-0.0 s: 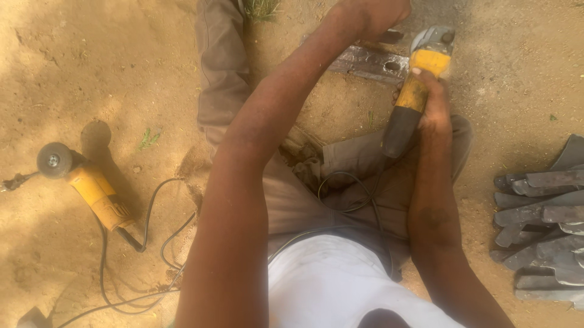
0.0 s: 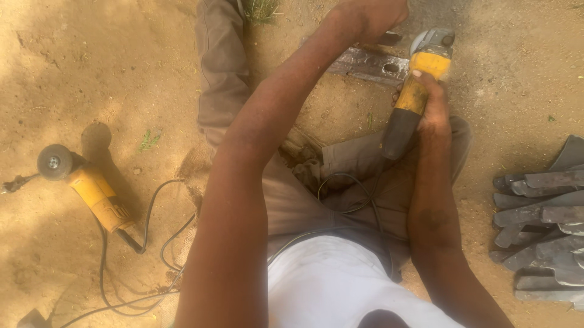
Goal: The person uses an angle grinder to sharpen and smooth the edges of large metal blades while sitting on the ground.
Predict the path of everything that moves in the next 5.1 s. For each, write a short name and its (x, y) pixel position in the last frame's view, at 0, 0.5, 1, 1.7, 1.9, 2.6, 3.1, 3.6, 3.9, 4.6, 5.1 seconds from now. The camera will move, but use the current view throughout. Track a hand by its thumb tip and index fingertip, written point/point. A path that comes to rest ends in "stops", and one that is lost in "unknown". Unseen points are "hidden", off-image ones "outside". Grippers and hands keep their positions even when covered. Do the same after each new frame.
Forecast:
yellow and black angle grinder: (415, 92) (401, 90) (408, 87) (424, 123) (422, 140) (390, 159) (388, 152) (392, 154) stops
large steel cleaver blade: (389, 38) hidden hidden (370, 81) (373, 83) (372, 79) (372, 75) (374, 78) stops
left hand: (391, 34)/(382, 25) (397, 30)/(392, 25) (399, 24)/(398, 17) (348, 127)/(335, 122) (346, 123)/(343, 137) (353, 131)/(364, 143) (353, 125)/(362, 141) (354, 128)/(363, 143) stops
right hand: (414, 73)/(413, 69) (399, 73)/(391, 69) (410, 67)/(399, 64) (435, 106)/(416, 102) (436, 121)/(410, 119) (394, 135)/(372, 143) (393, 135)/(372, 143) (401, 135)/(378, 145) (402, 135)/(378, 145) (399, 134)/(377, 144) (402, 136)/(381, 147)

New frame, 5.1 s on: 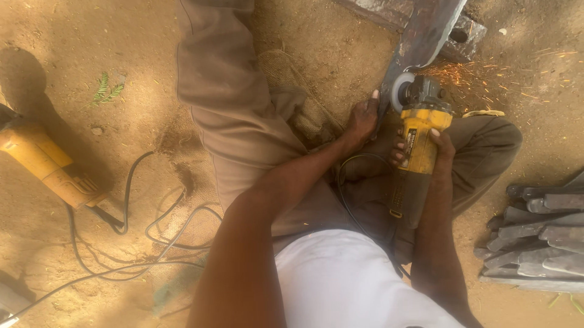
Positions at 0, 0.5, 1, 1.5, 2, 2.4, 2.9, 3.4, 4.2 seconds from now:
large steel cleaver blade: (422, 36) (426, 38) (428, 37) (428, 32) (430, 29) (432, 31) (435, 30) (435, 27) (440, 24)
left hand: (375, 94)/(378, 118) (376, 98)/(380, 119) (378, 96)/(382, 120) (379, 91)/(382, 117) (380, 94)/(385, 114) stops

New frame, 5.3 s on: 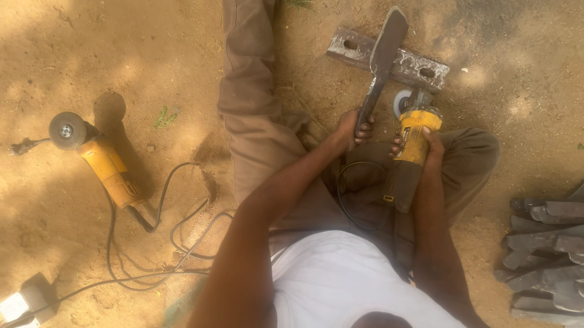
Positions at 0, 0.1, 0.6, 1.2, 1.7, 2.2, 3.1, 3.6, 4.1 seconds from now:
yellow and black angle grinder: (412, 148) (413, 147) (425, 148) (473, 67) (438, 59) (437, 66) (432, 63) (435, 67) (432, 59)
large steel cleaver blade: (383, 59) (385, 56) (397, 39) (419, 15) (413, 12) (414, 19) (409, 4) (405, 12) (410, 18)
left hand: (362, 110)/(372, 121) (360, 104)/(369, 121) (361, 40)/(366, 38) outside outside outside outside outside outside
right hand: (429, 129)/(404, 130) (430, 130)/(405, 129) (444, 135)/(417, 127) (490, 42)/(470, 40) (452, 32)/(435, 31) (454, 37)/(436, 37) (449, 40)/(432, 37) (452, 42)/(435, 40) (441, 32)/(430, 36)

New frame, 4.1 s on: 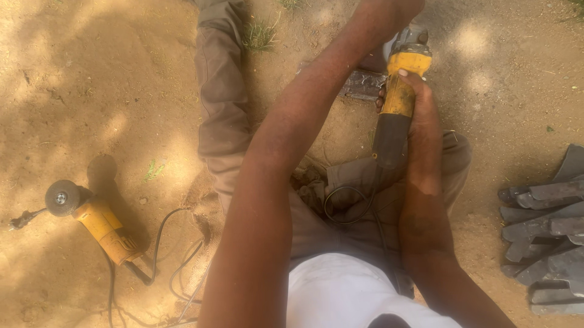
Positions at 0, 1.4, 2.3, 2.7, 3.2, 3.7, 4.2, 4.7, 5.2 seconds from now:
yellow and black angle grinder: (400, 95) (385, 115) (332, 139) (366, 123) (320, 133) (320, 134) (370, 120) (417, 114) (407, 114)
large steel cleaver blade: (373, 60) (329, 91) (320, 90) (313, 87) (311, 78) (313, 81) (316, 90) stops
left hand: (394, 16)/(399, 14) (274, 139)/(270, 129) (271, 138)/(271, 128) (292, 142)/(287, 143) (287, 146)/(285, 151) (286, 150)/(280, 153) (288, 155)/(286, 152) (286, 154)/(282, 148) (285, 154)/(279, 152)
right hand: (399, 72)/(393, 74) (381, 97)/(372, 98) (321, 126)/(319, 131) (367, 109)/(355, 107) (314, 122)/(308, 121) (314, 123)/(307, 127) (375, 103)/(359, 100) (432, 97)/(410, 89) (420, 97)/(401, 93)

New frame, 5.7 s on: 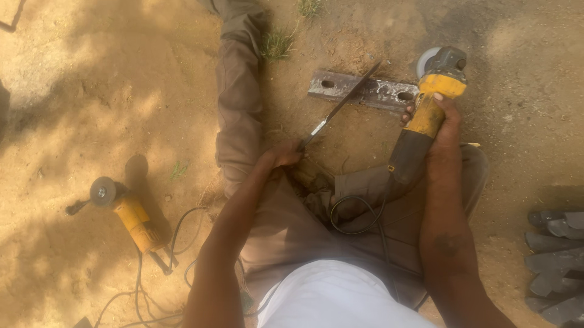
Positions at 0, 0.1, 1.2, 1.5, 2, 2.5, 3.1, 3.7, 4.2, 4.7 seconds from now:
yellow and black angle grinder: (427, 114) (425, 118) (417, 116) (421, 107) (393, 129) (414, 130) (421, 128) (403, 145) (436, 134) (415, 141)
large steel cleaver blade: (348, 97) (347, 97) (429, 72) outside outside outside outside (531, 41) (358, 54) (363, 50)
left hand: (306, 156)/(302, 153) (306, 156)/(302, 152) (371, 162)/(365, 169) (502, 179)/(494, 187) (533, 141)/(513, 151) (555, 173)/(537, 155) (567, 169)/(550, 127) (495, 95)/(488, 92) (373, 76)/(370, 79) (385, 59)/(384, 60)
right hand: (438, 98)/(421, 92) (439, 98)/(420, 95) (438, 95)/(416, 97) (438, 96)/(419, 95) (456, 110)/(433, 106) (455, 108)/(431, 106) (448, 108)/(424, 110) (423, 110)/(408, 110) (448, 118)/(431, 114) (429, 126)/(403, 125)

